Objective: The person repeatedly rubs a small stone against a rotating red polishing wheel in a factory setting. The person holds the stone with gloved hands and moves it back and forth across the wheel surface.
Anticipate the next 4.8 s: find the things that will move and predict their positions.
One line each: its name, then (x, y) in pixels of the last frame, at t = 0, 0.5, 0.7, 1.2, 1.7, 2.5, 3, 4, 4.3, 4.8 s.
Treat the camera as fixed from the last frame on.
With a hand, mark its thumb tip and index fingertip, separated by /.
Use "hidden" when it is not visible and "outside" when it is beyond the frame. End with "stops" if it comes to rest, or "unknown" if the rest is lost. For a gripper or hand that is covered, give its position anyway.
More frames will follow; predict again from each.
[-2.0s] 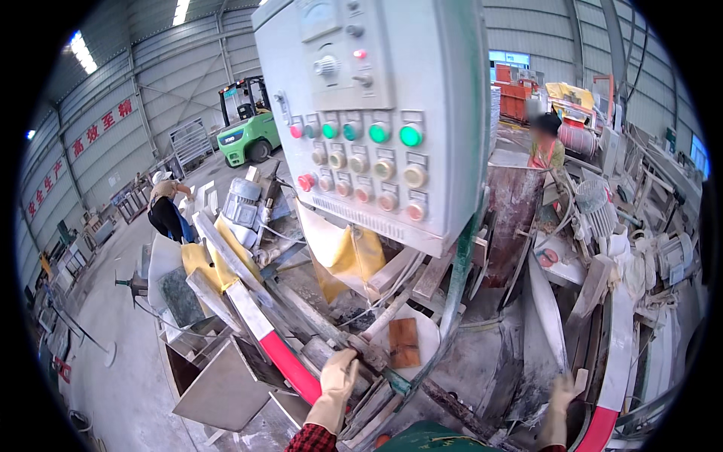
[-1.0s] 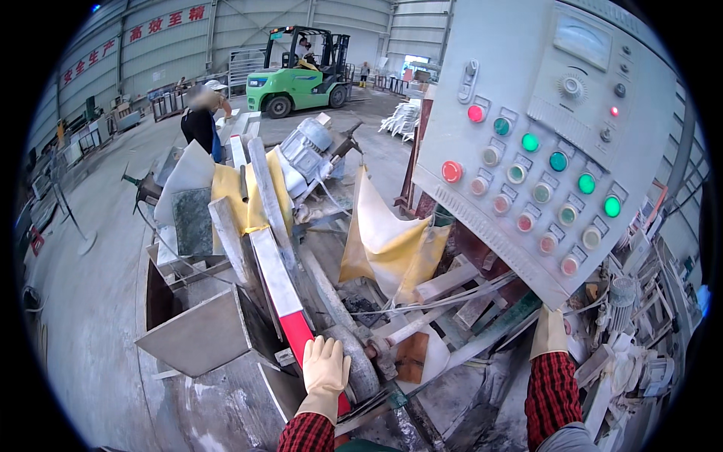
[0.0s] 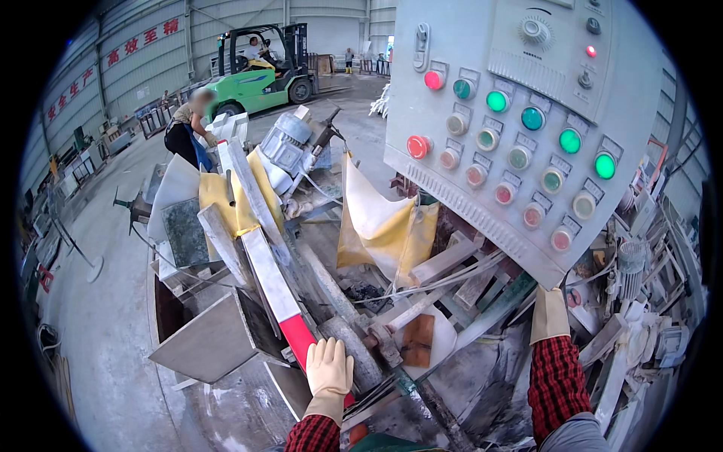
small white stone tile: (287, 307) (287, 307) (287, 307) (287, 307) (287, 307) (291, 308) (293, 311) (297, 316) (298, 319) (299, 324)
left hand: (351, 358)/(341, 345) (354, 363)/(343, 347) (354, 364)/(344, 348) (357, 369)/(347, 353) (327, 334)/(302, 310) (317, 328)/(297, 310) unknown

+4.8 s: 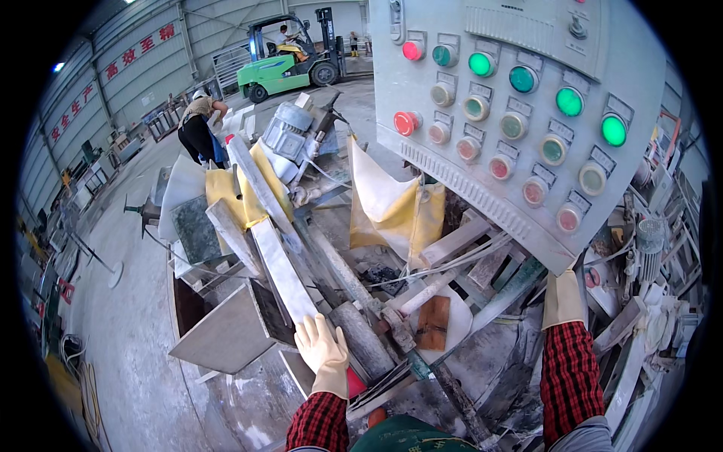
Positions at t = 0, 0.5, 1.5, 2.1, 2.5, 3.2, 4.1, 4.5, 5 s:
small white stone tile: (304, 312) (308, 317) (512, 380) (596, 436) (597, 430) (597, 427) hidden hidden hidden
small white stone tile: hidden hidden hidden hidden hidden hidden (298, 302) (315, 330) (502, 379)
left hand: (340, 331)/(319, 316) (343, 333)/(323, 318) (494, 414)/(510, 384) (460, 405)/(466, 382) (448, 407)/(450, 385) (437, 401)/(441, 384) (318, 313)/(287, 292) (337, 347)/(307, 321) (483, 411)/(500, 372)

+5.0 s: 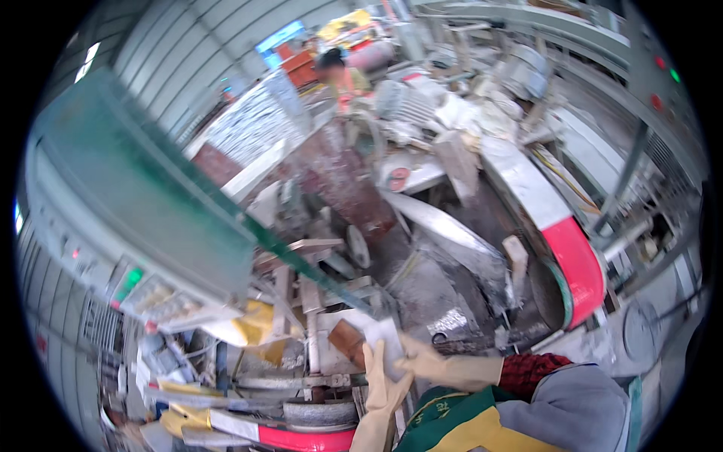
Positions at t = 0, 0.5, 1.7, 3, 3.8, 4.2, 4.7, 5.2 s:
small white stone tile: (385, 345) (557, 231) (561, 223) hidden hidden hidden hidden hidden
small white stone tile: hidden hidden hidden (266, 430) (376, 360) (530, 256) (563, 238) (576, 230)
left hand: (410, 370)/(379, 343) (415, 356)/(413, 345) (312, 410)/(306, 407) (281, 422)/(261, 435) (395, 382)/(361, 362) (439, 353)/(425, 323) (407, 367)/(393, 351) (349, 388)/(338, 378)
right hand: (394, 364)/(389, 333) (548, 241)/(571, 230) (544, 243)/(544, 235) (473, 332)/(471, 321) (395, 369)/(393, 346) (524, 267)/(552, 252) (556, 250)/(570, 237) (548, 249)/(554, 236)

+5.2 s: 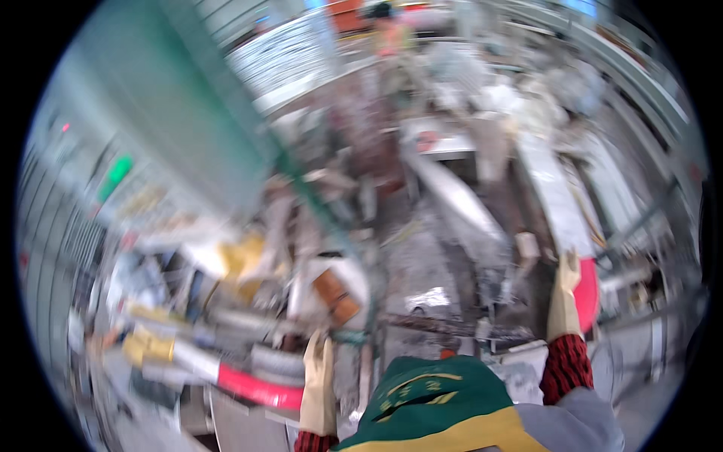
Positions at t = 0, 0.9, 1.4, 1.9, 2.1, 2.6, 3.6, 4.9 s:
small white stone tile: hidden (222, 377) (219, 379) (221, 375) (231, 373) (422, 307) (566, 254) hidden
left hand: (324, 349)/(314, 337) (235, 369)/(217, 380) (234, 372)/(211, 382) (223, 380)/(212, 386) (237, 380)/(228, 380) (388, 333)/(382, 312) (361, 340)/(360, 323) (229, 366)/(210, 377)
right hand: (546, 257)/(554, 247) (428, 310)/(426, 298) (431, 320)/(430, 309) (425, 328)/(422, 319) (413, 335)/(410, 325) (433, 321)/(439, 291) (566, 261)/(576, 258) (419, 310)/(418, 299)

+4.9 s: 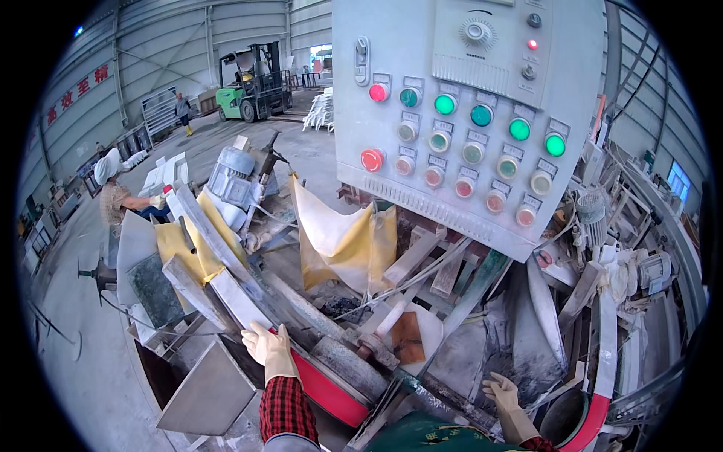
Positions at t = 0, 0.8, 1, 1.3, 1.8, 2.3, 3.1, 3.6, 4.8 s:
small white stone tile: (259, 324) (261, 324) (257, 323) (262, 323) (489, 376) (600, 396) (602, 400) (608, 394) hidden
left hand: (282, 329)/(249, 324) (283, 330)/(247, 322) (277, 323)/(244, 320) (261, 333)/(244, 333) (461, 385)/(459, 369) (473, 369)/(464, 358) (468, 374)/(462, 366) (382, 362)/(377, 351) (340, 378)/(326, 364)
right hand: (491, 383)/(492, 374) (479, 390)/(479, 381) (478, 392)/(478, 383) (478, 394)/(477, 386) (479, 384)/(476, 367) (581, 397)/(594, 398) (594, 408)/(594, 409) (523, 380)/(525, 369) (526, 207)/(515, 197)

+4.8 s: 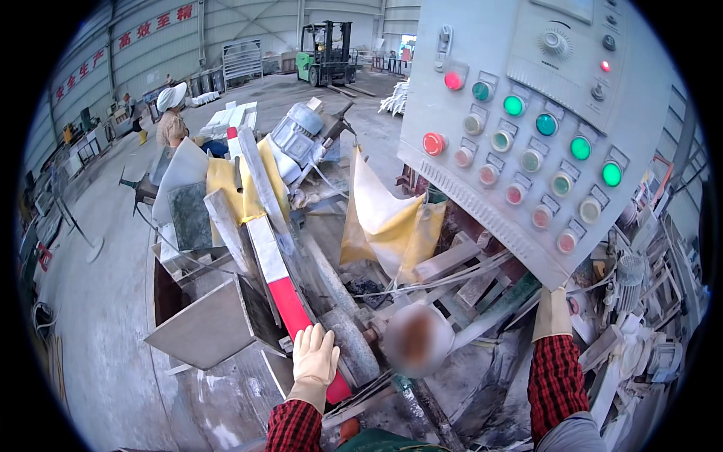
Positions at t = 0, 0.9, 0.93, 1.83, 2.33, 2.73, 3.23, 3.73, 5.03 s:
left hand: (338, 350)/(331, 332) (337, 329)/(328, 315) (337, 329)/(328, 315) (340, 335)/(332, 323) (342, 339)/(334, 327) (344, 342)/(336, 330) (347, 347)/(339, 332) (349, 352)/(339, 336) (357, 364)/(349, 346)

